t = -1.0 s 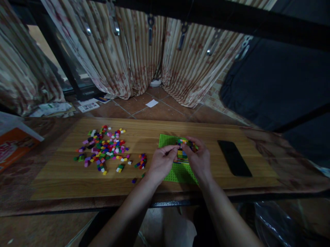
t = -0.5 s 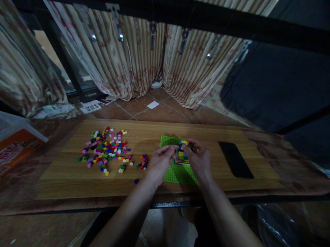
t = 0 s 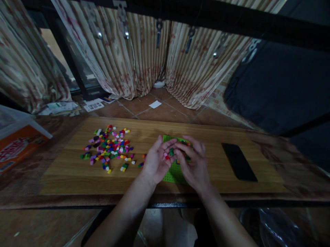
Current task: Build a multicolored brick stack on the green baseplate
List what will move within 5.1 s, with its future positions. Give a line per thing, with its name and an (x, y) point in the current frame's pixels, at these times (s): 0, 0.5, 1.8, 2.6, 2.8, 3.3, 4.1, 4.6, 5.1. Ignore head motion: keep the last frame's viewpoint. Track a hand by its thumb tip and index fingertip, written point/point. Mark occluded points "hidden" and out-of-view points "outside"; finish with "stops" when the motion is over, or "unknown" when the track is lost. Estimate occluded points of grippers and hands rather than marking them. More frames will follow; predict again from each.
green brick: (171, 152) (171, 155) (183, 147) (184, 144) (184, 143) hidden hidden hidden hidden
light teal brick: hidden hidden hidden hidden hidden hidden (175, 152) (183, 149) (186, 148)
left hand: (161, 136)/(176, 140) (166, 139)/(176, 143) (182, 148)/(184, 151) (182, 148)/(182, 150) (181, 148)/(182, 150) (176, 141)/(179, 146) (163, 133)/(179, 139) (184, 150)/(181, 154) (182, 148)/(183, 151)
right hand: (179, 152)/(175, 146) (176, 153)/(171, 151) (186, 150)/(183, 148) (186, 147)/(186, 143) (186, 146)/(186, 142) (189, 145)/(191, 141) (176, 154)/(173, 151) (182, 152)/(182, 149) (190, 150)/(187, 149)

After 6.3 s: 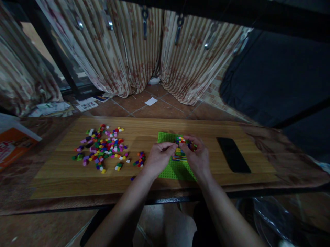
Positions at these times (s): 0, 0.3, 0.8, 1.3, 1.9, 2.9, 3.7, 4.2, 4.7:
pink brick: hidden hidden (160, 147) hidden hidden (179, 145) (178, 143) hidden hidden
red brick: hidden hidden (161, 151) hidden hidden hidden (193, 141) (202, 142) (197, 149)
left hand: (178, 145)/(181, 149) (174, 144)/(177, 146) (149, 129)/(168, 131) (175, 143)/(172, 146) (175, 145)/(174, 142) (180, 148)/(183, 146) (180, 143)/(178, 143) (180, 143)/(178, 143) (177, 141)/(176, 144)
right hand: (181, 143)/(182, 138) (181, 143)/(181, 139) (167, 154)/(167, 150) (172, 149)/(171, 148) (196, 140)/(194, 139) (195, 140)/(193, 140) (196, 141)/(194, 140) (202, 142)/(202, 141) (199, 150)/(198, 148)

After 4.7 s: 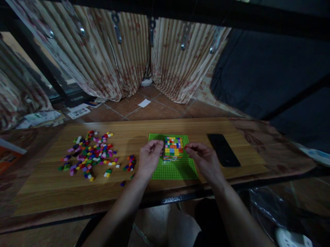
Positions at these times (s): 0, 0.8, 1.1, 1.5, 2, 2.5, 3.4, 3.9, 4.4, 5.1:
left hand: (164, 142)/(164, 145) (165, 145)/(165, 147) (164, 146)/(165, 148) (150, 142)/(150, 143) (129, 161)/(132, 159) (125, 169)/(129, 166) (158, 151)/(161, 145) (174, 158)/(178, 151) (175, 159)/(179, 151) (155, 151)/(160, 145)
right hand: (186, 149)/(186, 148) (182, 150)/(184, 148) (183, 150)/(185, 148) (191, 145)/(193, 144) (154, 169)/(152, 170) (139, 169)/(137, 172) (183, 150)/(180, 145) (183, 152)/(178, 145) (185, 145)/(185, 140) (181, 145)/(183, 142)

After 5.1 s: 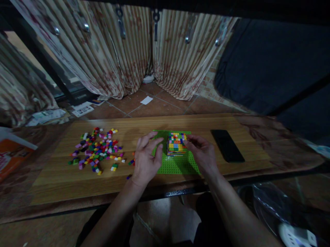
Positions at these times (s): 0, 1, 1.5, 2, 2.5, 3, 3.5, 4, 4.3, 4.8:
purple brick: hidden hidden hidden (158, 151) (168, 153) (190, 140) (184, 140) stops
orange brick: hidden hidden hidden (159, 156) (166, 157) (164, 151) hidden hidden hidden hidden
left hand: (160, 146)/(164, 140) (136, 163)/(138, 159) (135, 154)/(137, 155) (159, 154)/(160, 150) (167, 153)/(166, 153) (166, 148)/(166, 146) (161, 144)/(164, 143) (176, 148)/(181, 144) (180, 151)/(184, 145) (182, 153)/(183, 146)
right hand: (185, 140)/(186, 137) (189, 138)/(190, 137) (191, 137)/(190, 137) (164, 156)/(157, 146) (169, 154)/(166, 152) (191, 141)/(192, 138) (187, 143)/(182, 137) (183, 146)/(179, 144) (183, 146)/(179, 139) (188, 142)/(187, 137)

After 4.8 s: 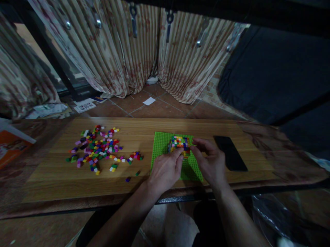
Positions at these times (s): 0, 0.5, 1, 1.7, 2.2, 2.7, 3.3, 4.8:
red brick: hidden hidden hidden (166, 152) (188, 144) (181, 147) stops
left hand: (185, 158)/(187, 150) (184, 158)/(187, 150) (175, 148)/(178, 146) (154, 137)/(174, 139) (169, 147)/(172, 147) (178, 155)/(183, 148) (179, 156)/(182, 148) (183, 160)/(183, 149)
right hand: (192, 146)/(191, 142) (184, 146)/(187, 141) (185, 145)/(189, 142) (170, 155)/(165, 151) (190, 145)/(189, 144) (185, 149)/(183, 148) (184, 148)/(181, 147) (185, 146)/(184, 146)

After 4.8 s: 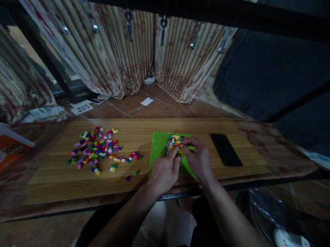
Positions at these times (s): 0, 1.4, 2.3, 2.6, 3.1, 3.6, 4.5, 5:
small bunch of red and magenta bricks: (137, 155) (137, 155) (137, 155) (137, 155) (137, 155) (137, 155) (161, 154) (175, 162)
left hand: (181, 158)/(181, 148) (164, 144)/(166, 142) (175, 155)/(179, 148) (176, 155)/(180, 148) (149, 144)/(152, 141) (133, 160)/(140, 156) (170, 160)/(170, 157) (192, 170)/(188, 169)
right hand: (182, 145)/(182, 144) (176, 149)/(173, 145) (183, 144)/(182, 140) (179, 143)/(181, 137) (179, 144)/(181, 138) (189, 141)/(190, 137) (178, 157)/(173, 152) (203, 165)/(195, 167)

